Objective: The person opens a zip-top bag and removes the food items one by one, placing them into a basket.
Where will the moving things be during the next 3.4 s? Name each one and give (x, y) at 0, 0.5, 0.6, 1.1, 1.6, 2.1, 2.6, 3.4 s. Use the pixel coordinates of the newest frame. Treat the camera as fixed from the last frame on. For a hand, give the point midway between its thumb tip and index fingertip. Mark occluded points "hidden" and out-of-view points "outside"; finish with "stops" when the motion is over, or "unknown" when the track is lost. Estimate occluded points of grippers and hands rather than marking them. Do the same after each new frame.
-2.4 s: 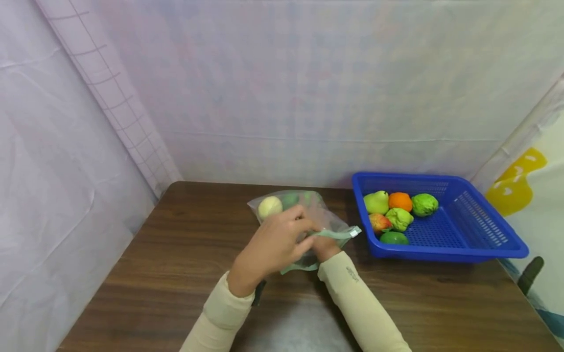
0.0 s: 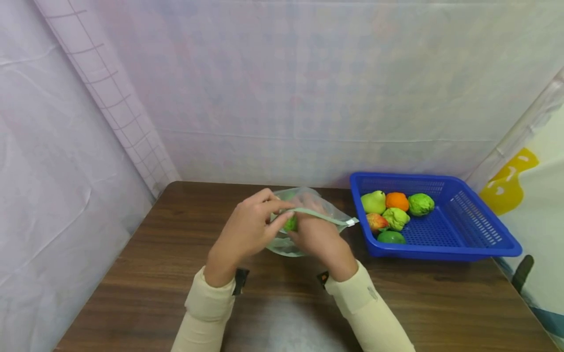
clear zip-top bag with green seal: (305, 213) (305, 210) (305, 209) (303, 207) (303, 208) (301, 211) (298, 214) (297, 222)
bumpy green custard apple: (292, 224) (289, 227) (289, 228) (291, 233) (294, 243) (302, 247) (310, 239) (331, 203)
right hand: (285, 221) (284, 227) (285, 229) (283, 230) (283, 241) (291, 248) (301, 242) (321, 205)

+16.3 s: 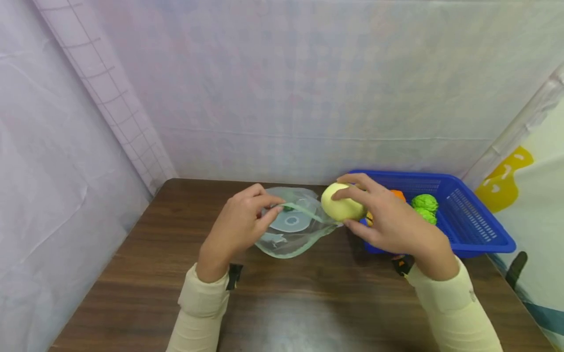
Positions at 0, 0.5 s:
round pale yellow pear: (344, 202) (374, 197)
right hand: (337, 212) (366, 199)

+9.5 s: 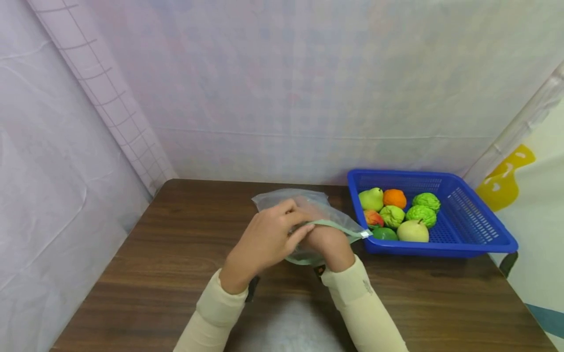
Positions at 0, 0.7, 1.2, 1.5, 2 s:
clear zip-top bag with green seal: (308, 220) (308, 209) (303, 209) (301, 213) hidden
smooth dark green lime: hidden (294, 224) (304, 233) (313, 238) hidden
left hand: (309, 226) (295, 208) (288, 206) (288, 207) unknown
right hand: (285, 221) (286, 225) (291, 245) (298, 251) unknown

